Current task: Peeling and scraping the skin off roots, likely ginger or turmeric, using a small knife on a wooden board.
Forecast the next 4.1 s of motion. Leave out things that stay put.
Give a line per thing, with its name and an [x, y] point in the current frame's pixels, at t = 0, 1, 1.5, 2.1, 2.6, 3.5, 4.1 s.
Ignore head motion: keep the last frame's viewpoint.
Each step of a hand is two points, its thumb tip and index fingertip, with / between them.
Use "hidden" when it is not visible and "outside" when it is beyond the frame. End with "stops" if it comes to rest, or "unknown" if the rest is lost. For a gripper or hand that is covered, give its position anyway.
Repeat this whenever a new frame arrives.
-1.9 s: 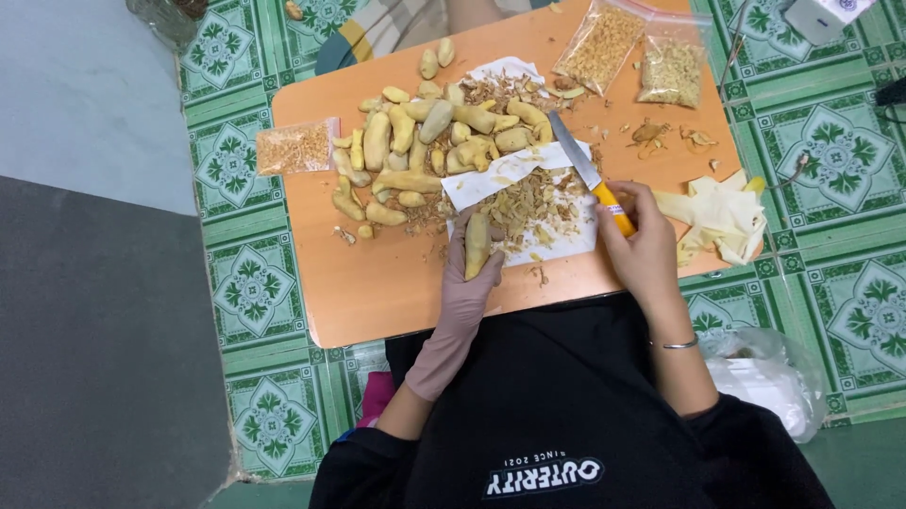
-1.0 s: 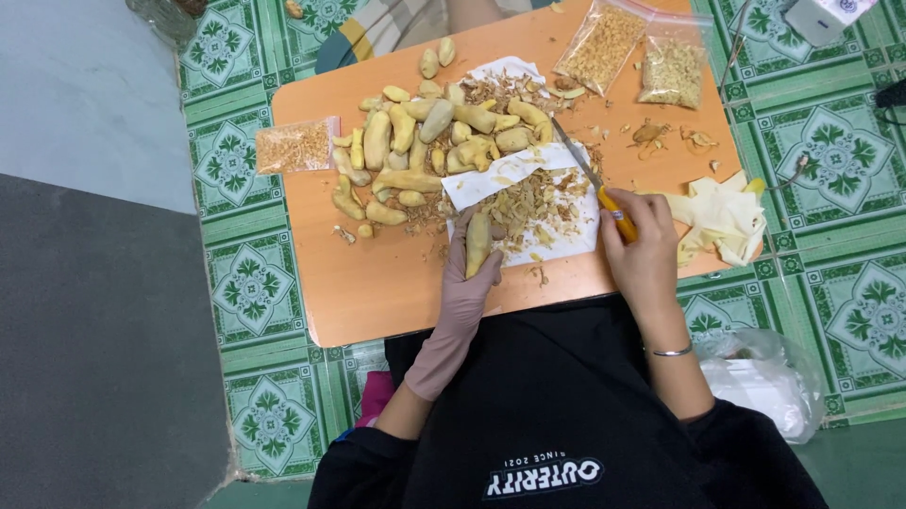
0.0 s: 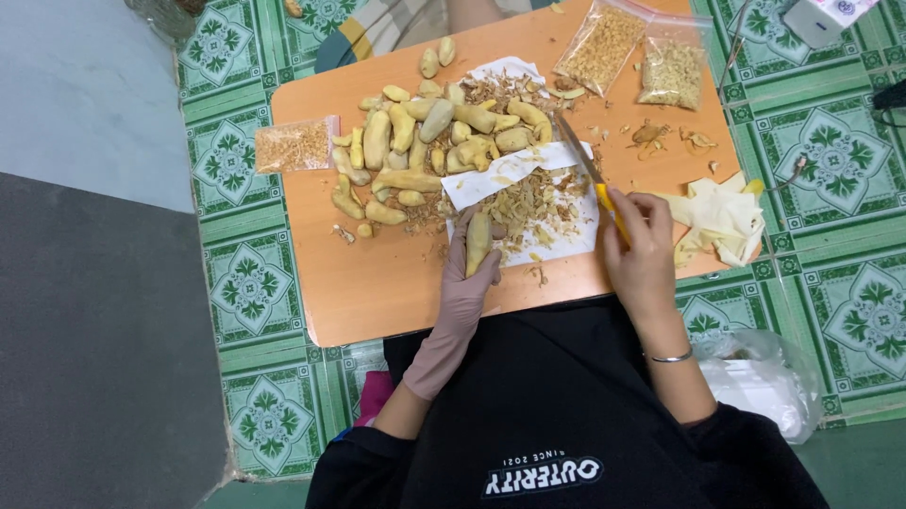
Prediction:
yellow-handled knife: [593, 177] [636, 173] [599, 191] [714, 175] [703, 182] [609, 206] [573, 219]
left hand: [497, 250]/[476, 206] [493, 248]/[474, 205] [486, 248]/[471, 210] [474, 244]/[467, 206] [466, 242]/[465, 205] [466, 238]/[472, 204] [468, 232]/[470, 206]
right hand: [614, 220]/[608, 188] [650, 229]/[660, 196] [622, 235]/[607, 213] [673, 211]/[698, 180] [666, 216]/[691, 188] [593, 215]/[593, 241] [569, 232]/[584, 243]

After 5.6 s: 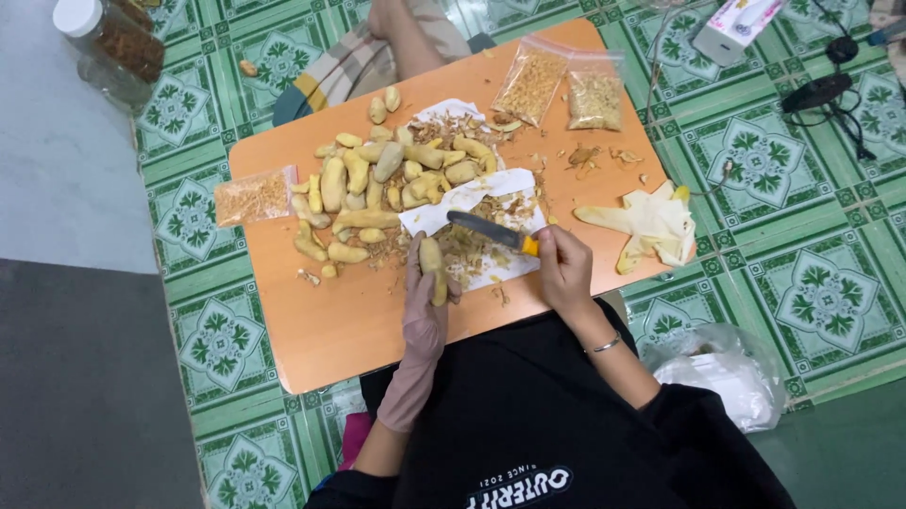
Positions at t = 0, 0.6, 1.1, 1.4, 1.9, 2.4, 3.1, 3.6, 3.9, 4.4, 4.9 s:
yellow-handled knife: [507, 238] [504, 245] [474, 276] [476, 275] [539, 207] [475, 265] [498, 225] [473, 278] [479, 261] [477, 274] [483, 261]
oblong yellowish root: [433, 270] [437, 262] [436, 262] [436, 264] [438, 266] [440, 263] stops
left hand: [426, 270]/[419, 233] [451, 286]/[418, 230] [455, 280]/[418, 236] [452, 281]/[417, 239] [443, 276]/[425, 235] [451, 293]/[422, 234] [454, 306]/[420, 243] [459, 300]/[425, 237] [459, 299]/[431, 237] [461, 289]/[419, 237] [460, 282]/[419, 236]
right hand: [546, 230]/[530, 241] [541, 226]/[530, 247] [506, 247]/[524, 267] [509, 248]/[529, 265] [575, 220]/[549, 236] [511, 241]/[526, 261] [510, 245]/[529, 266] [507, 249]/[526, 272] [516, 237]/[530, 264] stops

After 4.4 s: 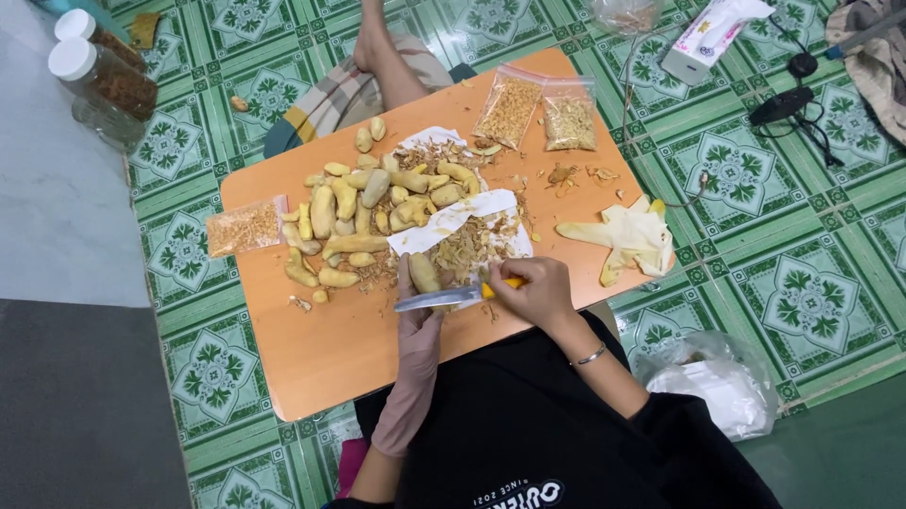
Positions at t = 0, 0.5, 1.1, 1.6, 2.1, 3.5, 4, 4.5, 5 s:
yellow-handled knife: [460, 294] [465, 282] [552, 226] [545, 216] [521, 241] [593, 258] [457, 282] [619, 240] [462, 310]
right hand: [495, 265]/[514, 287] [500, 260]/[512, 281] [574, 237]/[545, 249] [532, 241]/[531, 242] [516, 259]/[514, 247] [548, 252]/[539, 242] [495, 282]/[484, 274] [559, 241]/[543, 242] [487, 285]/[486, 279]

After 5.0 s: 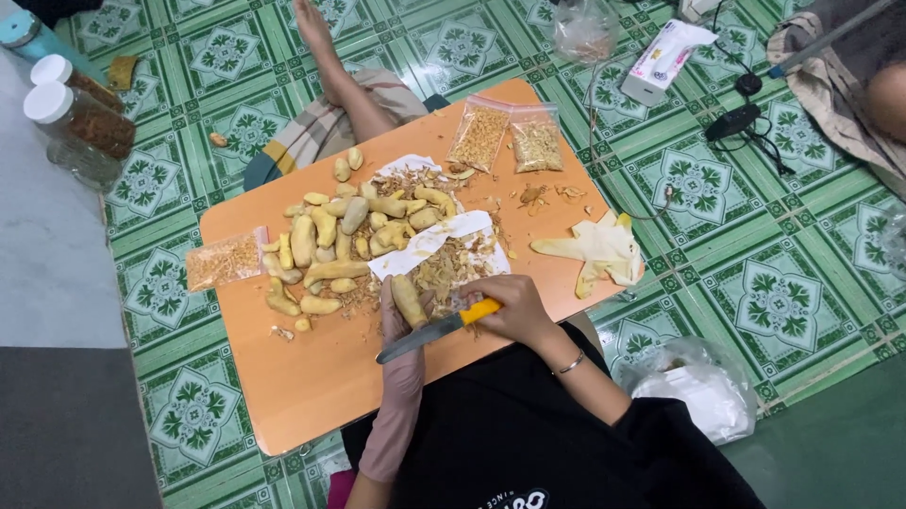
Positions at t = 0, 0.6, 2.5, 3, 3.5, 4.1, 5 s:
yellow-handled knife: [442, 327] [512, 231] hidden hidden [709, 382] [458, 270] [452, 307]
right hand: [465, 301]/[463, 295] [505, 257]/[503, 261] unknown

